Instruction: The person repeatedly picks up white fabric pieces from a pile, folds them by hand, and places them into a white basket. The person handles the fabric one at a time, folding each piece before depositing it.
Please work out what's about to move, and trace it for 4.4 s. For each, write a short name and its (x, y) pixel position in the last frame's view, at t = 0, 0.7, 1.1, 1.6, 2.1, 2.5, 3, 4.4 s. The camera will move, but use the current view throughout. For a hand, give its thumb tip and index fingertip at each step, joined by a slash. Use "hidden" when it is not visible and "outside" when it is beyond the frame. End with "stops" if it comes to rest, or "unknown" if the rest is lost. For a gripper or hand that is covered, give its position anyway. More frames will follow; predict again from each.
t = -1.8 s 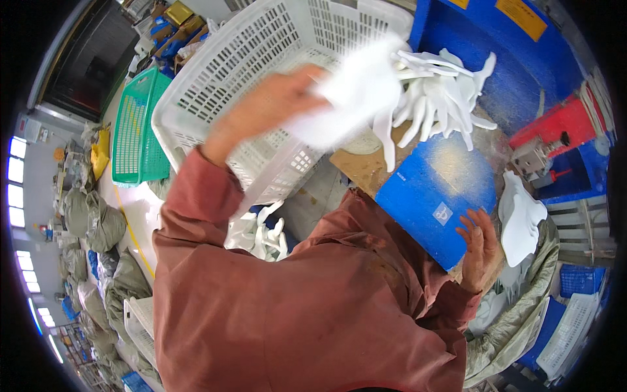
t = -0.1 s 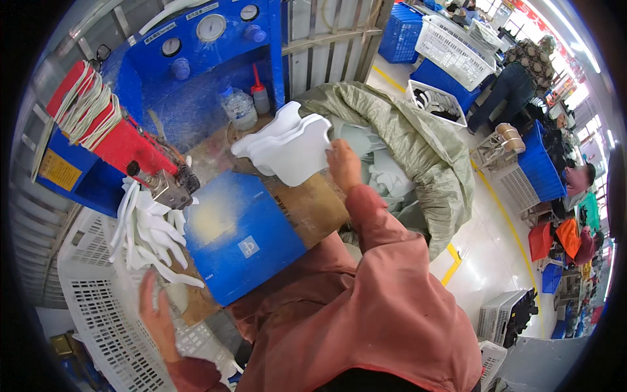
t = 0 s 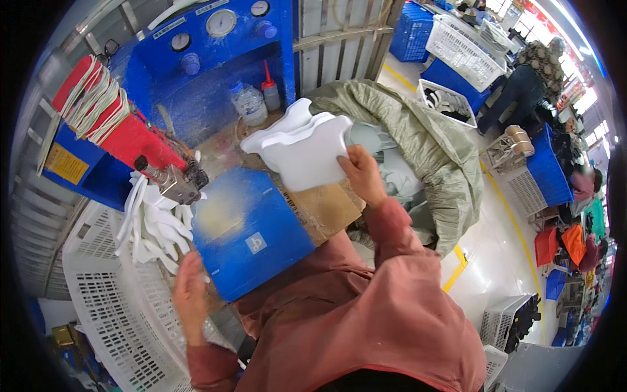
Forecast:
white contoured fabric piece: (308, 160) (200, 263) (191, 256) (213, 226) (204, 214) (233, 210) (262, 201) (264, 250)
narrow white foam strip: (168, 263) (168, 263) (168, 263) (168, 263) (168, 263) (168, 263) (168, 263) (160, 274)
left hand: (200, 275)/(189, 254) (182, 284)/(168, 266) (172, 276)/(162, 258) (187, 247)/(187, 238) (173, 234)/(168, 220) (194, 232)/(190, 216) (221, 224)/(217, 205) (170, 296)/(166, 289)
right hand: (339, 159)/(340, 155) (228, 227)/(225, 225) (219, 217)/(212, 210) (245, 187)/(238, 180) (237, 172)/(233, 168) (266, 171)/(259, 165) (301, 170)/(295, 162) (283, 235)/(277, 227)

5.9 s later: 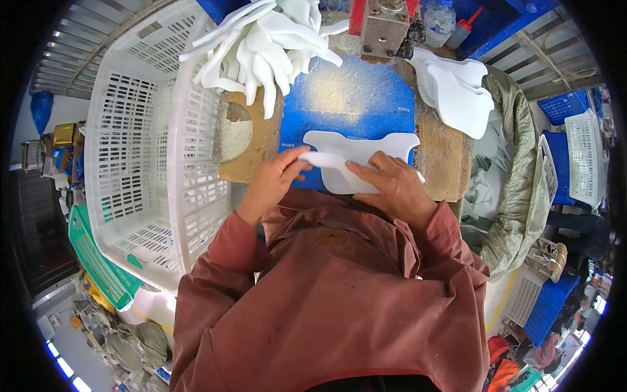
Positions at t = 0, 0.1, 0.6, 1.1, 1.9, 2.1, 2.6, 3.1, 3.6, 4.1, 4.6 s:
white contoured fabric piece: (357, 164) (357, 164) (357, 164) (357, 164) (366, 168) (365, 168) (363, 168) (365, 165) (364, 164) (362, 164) (374, 159)
narrow white foam strip: (358, 166) (361, 151) (356, 143) (357, 144) (372, 152) (372, 149) (368, 149) (373, 143) (372, 142) (370, 142) (363, 145)
left hand: (303, 164)/(307, 153) (306, 151)/(309, 141) (306, 139)/(305, 134) (308, 137)/(304, 135) (343, 147)/(346, 138) (346, 152)/(345, 141) (347, 151)/(345, 141) (375, 161)/(380, 148) (374, 162)/(380, 148) (374, 161)/(379, 148) (380, 149)/(382, 143)
right hand: (362, 198)/(349, 165) (364, 188)/(353, 157) (355, 171)/(347, 146) (353, 166)/(349, 145) (401, 155)/(398, 147) (403, 144)/(403, 137) (396, 139)/(398, 134) (411, 147)/(413, 143) (413, 142)/(414, 142) (411, 141)/(417, 143) (423, 133)/(419, 134)

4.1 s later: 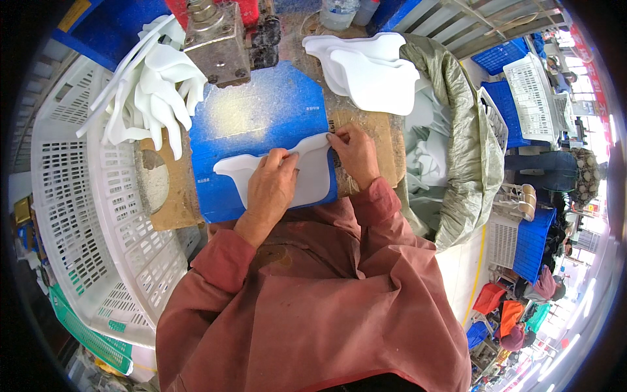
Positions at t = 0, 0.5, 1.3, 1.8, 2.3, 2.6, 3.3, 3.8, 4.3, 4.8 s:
white contoured fabric piece: (282, 177) (297, 166) (205, 201) (101, 226) hidden hidden hidden hidden hidden hidden
white contoured fabric piece: (377, 83) (377, 83) (377, 83) (372, 81) (371, 73) (370, 75) (259, 182) (186, 169) (209, 141) (256, 115)
narrow white foam strip: (278, 158) (295, 147) (210, 180) hidden hidden hidden hidden hidden hidden hidden
left hand: (294, 171)/(296, 156) (299, 155)/(301, 148) (175, 225)/(175, 207) (106, 242)/(107, 243) (135, 227)/(135, 227) (134, 222)/(132, 219) (224, 238)/(214, 190) (150, 198)/(140, 169) (163, 168)/(156, 137) (202, 135)/(205, 110)
right hand: (332, 137)/(339, 137) (342, 125)/(339, 126) (289, 162)/(278, 146) (401, 101)/(414, 101) (406, 101)/(414, 96) (406, 104)/(418, 97) (328, 187)/(320, 170) (242, 144)/(241, 116) (270, 118)/(271, 90) (322, 96)/(318, 77)

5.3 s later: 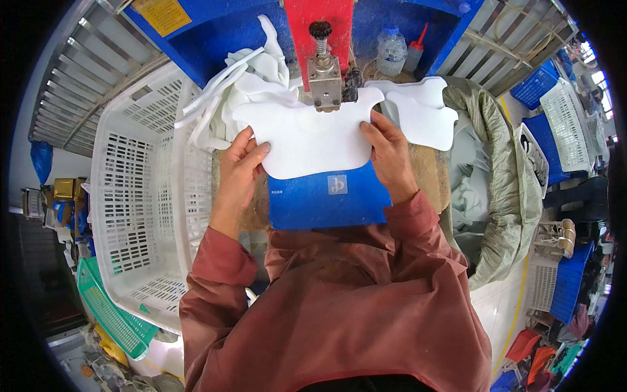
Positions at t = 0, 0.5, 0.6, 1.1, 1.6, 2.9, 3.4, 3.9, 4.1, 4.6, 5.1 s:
white contoured fabric piece: (313, 139) (355, 144) (362, 146) (385, 150) (344, 143) (316, 184) (334, 193) stops
narrow white foam strip: (218, 85) (218, 85) (218, 85) (218, 85) (218, 85) (218, 85) (225, 80) (167, 73) (188, 154) (346, 212) (335, 180)
left hand: (268, 144)/(264, 122) (312, 148)/(305, 121) (319, 150)/(313, 122) (343, 157)/(343, 131) (300, 154)/(296, 127) (231, 205)/(236, 197) (200, 112)/(194, 98) (147, 114)/(147, 104) (145, 179)/(152, 165) (288, 211)/(292, 207) (283, 187)/(282, 179)
right hand: (365, 125)/(360, 112) (408, 137)/(404, 122) (415, 141)/(411, 125) (437, 147)/(434, 133) (399, 131)/(394, 117) (360, 168)/(353, 159) (390, 183)/(392, 175) (380, 183)/(379, 171) (339, 210)/(333, 184) (335, 236)/(322, 206) (324, 201)/(312, 178)

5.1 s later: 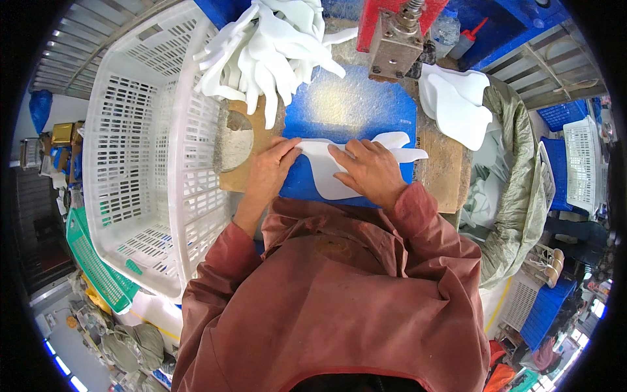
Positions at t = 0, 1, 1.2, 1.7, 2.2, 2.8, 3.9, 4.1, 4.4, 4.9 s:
narrow white foam strip: (357, 155) (352, 147) (350, 146) (343, 151) (351, 153) (352, 154) (349, 150) stops
left hand: (297, 152)/(297, 143) (297, 147)/(296, 144) (294, 145)/(291, 146) (315, 143)/(315, 136) (320, 152)/(317, 141) (320, 151)/(318, 138) (378, 148)/(370, 142) (379, 147)/(371, 142) stops
right hand: (341, 176)/(333, 149) (339, 157)/(332, 144) (338, 155)/(331, 145) (359, 156)/(357, 142) (399, 138)/(397, 134) (391, 137)/(391, 135) (405, 141)/(405, 137) stops

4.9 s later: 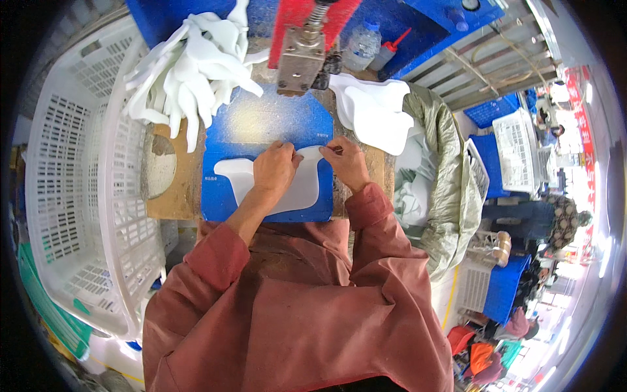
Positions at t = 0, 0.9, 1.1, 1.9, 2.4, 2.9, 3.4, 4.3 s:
white contoured fabric piece: (275, 182) (286, 181) (279, 192) (73, 226) hidden hidden hidden hidden
white contoured fabric piece: (382, 123) (382, 123) (382, 123) (372, 120) (398, 121) (348, 165) (272, 186) (243, 137)
left hand: (299, 157)/(290, 157) (309, 167)/(309, 155) (307, 171)/(303, 162) (60, 227)/(55, 213) (67, 203)/(63, 195) (245, 191)/(245, 157) (230, 177)/(234, 156) (196, 135)/(202, 112)
right hand: (322, 151)/(327, 150) (330, 160)/(328, 154) (333, 161)/(331, 151) (391, 140)/(399, 141) (415, 148)/(418, 143) (375, 209)/(379, 190) (331, 191)/(321, 179) (308, 119)/(301, 105)

